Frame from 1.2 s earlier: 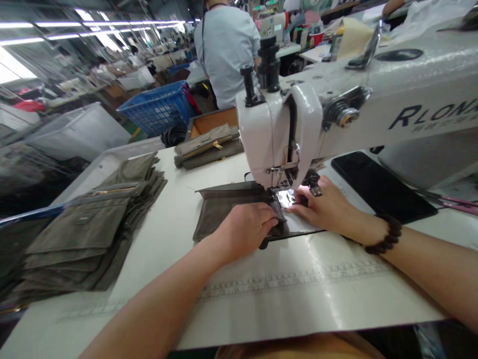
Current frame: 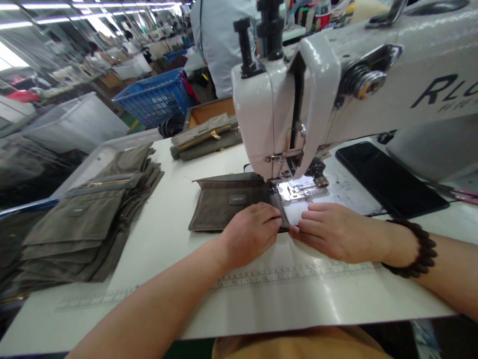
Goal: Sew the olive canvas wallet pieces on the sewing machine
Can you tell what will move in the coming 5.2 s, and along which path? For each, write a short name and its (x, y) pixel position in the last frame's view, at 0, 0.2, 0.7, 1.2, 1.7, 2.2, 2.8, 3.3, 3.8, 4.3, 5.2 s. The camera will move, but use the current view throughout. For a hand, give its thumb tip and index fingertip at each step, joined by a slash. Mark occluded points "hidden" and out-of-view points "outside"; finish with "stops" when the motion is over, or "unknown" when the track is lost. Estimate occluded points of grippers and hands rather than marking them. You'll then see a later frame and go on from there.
olive canvas wallet piece with zipper: (235, 203) (236, 204) (236, 205) (237, 205) (237, 205) (236, 203) (233, 188) (231, 179) (231, 178) (235, 241) (256, 250)
left hand: (281, 228)/(283, 226) (282, 228)/(283, 227) (284, 229)/(287, 229) (283, 230)/(285, 228) (282, 231)/(284, 229) (279, 231)/(285, 226) (273, 212)/(276, 209) (269, 196)/(273, 195) (269, 193)/(273, 193) (257, 218)/(265, 207) (292, 312)/(287, 245)
right hand: (299, 238)/(298, 237) (300, 238)/(297, 236) (300, 237)/(299, 238) (297, 227)/(297, 225) (295, 232)/(301, 235) (298, 232)/(292, 228) (286, 227)/(282, 210) (286, 226)/(283, 211) (286, 226)/(282, 211) (288, 227)/(276, 207) (309, 255)/(304, 245)

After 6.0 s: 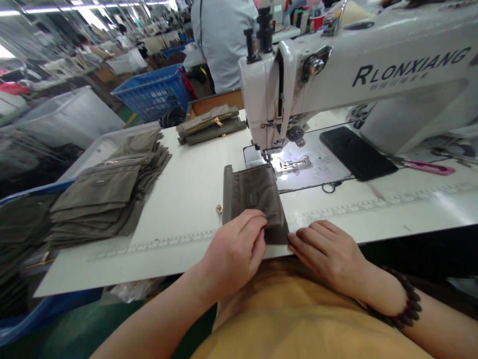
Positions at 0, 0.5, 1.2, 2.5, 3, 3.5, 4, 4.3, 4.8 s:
olive canvas wallet piece with zipper: (254, 204) (257, 210) (255, 204) (255, 202) (252, 187) (248, 171) (243, 158) (240, 153) (239, 151)
left hand: (262, 230)/(271, 223) (276, 244)/(283, 241) (277, 246)/(281, 239) (280, 249)/(286, 233) (272, 223)/(280, 212) (266, 201)/(272, 195) (259, 185)/(266, 179) (257, 179)/(265, 173) (256, 175)/(263, 168)
right hand: (296, 247)/(288, 240) (302, 257)/(294, 250) (302, 245)/(300, 235) (304, 239)/(294, 248) (301, 222)/(283, 218) (286, 205)/(284, 208) (274, 188)/(271, 179) (273, 184)/(273, 180) (273, 182)/(273, 181)

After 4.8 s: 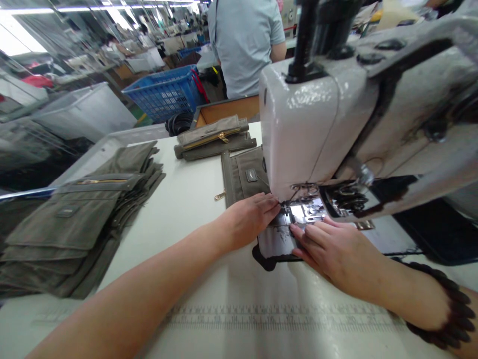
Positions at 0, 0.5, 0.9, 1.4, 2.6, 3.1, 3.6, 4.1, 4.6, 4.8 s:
olive canvas wallet piece with zipper: (249, 182) (245, 185) (234, 219) (233, 224) (244, 258) (243, 256) (242, 243) (243, 220) (242, 211) (242, 208)
left hand: (269, 217)/(279, 208) (271, 220)/(279, 212) (289, 235)/(282, 219) (285, 263)/(290, 230) (291, 293)/(300, 268) (295, 291)/(302, 270) (289, 266)/(297, 249) (284, 237)/(289, 230) (281, 233)/(287, 223) (282, 233)/(287, 224)
right hand: (297, 249)/(294, 236) (297, 250)/(294, 236) (303, 248)/(312, 256) (300, 248)/(298, 238) (328, 303)/(318, 297) (323, 310)/(317, 299) (319, 281)/(310, 276) (311, 239)/(301, 236) (319, 238)/(303, 235) (317, 238)/(303, 234)

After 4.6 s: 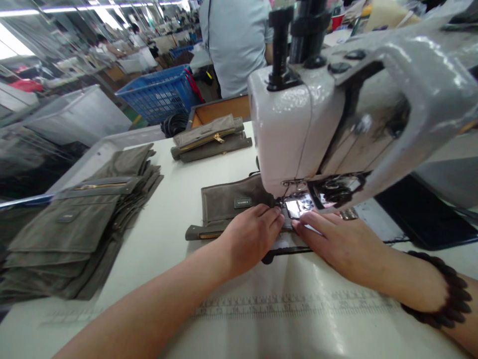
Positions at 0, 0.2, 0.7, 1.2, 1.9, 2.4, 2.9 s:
left hand: (277, 228)/(283, 218) (278, 227)/(282, 219) (266, 217)/(282, 212) (273, 231)/(282, 222) (276, 227)/(283, 218) (277, 220)/(283, 215) (277, 219)/(281, 214)
right hand: (312, 230)/(298, 228) (310, 231)/(298, 227) (305, 221)/(301, 215) (303, 229)/(296, 226) (303, 221)/(294, 223) (301, 216)/(291, 215) (301, 214)/(290, 212)

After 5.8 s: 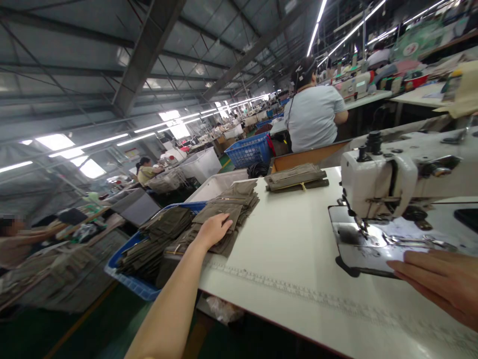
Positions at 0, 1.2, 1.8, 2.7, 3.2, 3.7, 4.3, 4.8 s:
olive canvas wallet piece with zipper: (217, 221) (344, 309) (376, 355) (386, 328) (377, 319) (373, 313) (362, 307) (351, 286)
left hand: (233, 223)/(230, 214) (312, 299)/(311, 247) (341, 330)/(325, 326) (379, 272)/(361, 266) (362, 262)/(355, 266) (358, 260)/(352, 263) (358, 261)/(353, 261) (351, 249)/(346, 250)
right hand: (409, 272)/(390, 272) (354, 302)/(332, 281) (382, 322)/(369, 326) (383, 296)/(426, 334) (377, 291)/(420, 330) (386, 299)/(397, 311) (376, 297)/(395, 305) (410, 298)/(372, 290)

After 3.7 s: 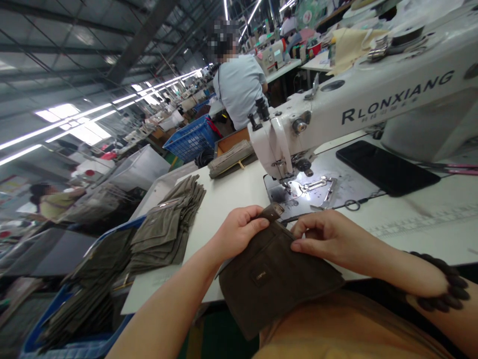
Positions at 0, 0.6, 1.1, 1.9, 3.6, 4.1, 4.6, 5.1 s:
olive canvas wallet piece with zipper: (270, 269) (268, 267) (263, 253) (261, 226) (271, 214) (270, 214) (270, 215) (266, 213)
left hand: (271, 222)/(271, 226) (271, 223)/(272, 223) (270, 214)/(270, 214) (273, 195)/(271, 196) (278, 185)/(280, 182) unknown
right hand: (290, 245)/(299, 249) (287, 246)/(299, 244) (304, 237)/(284, 242) (293, 211)/(288, 214) unknown

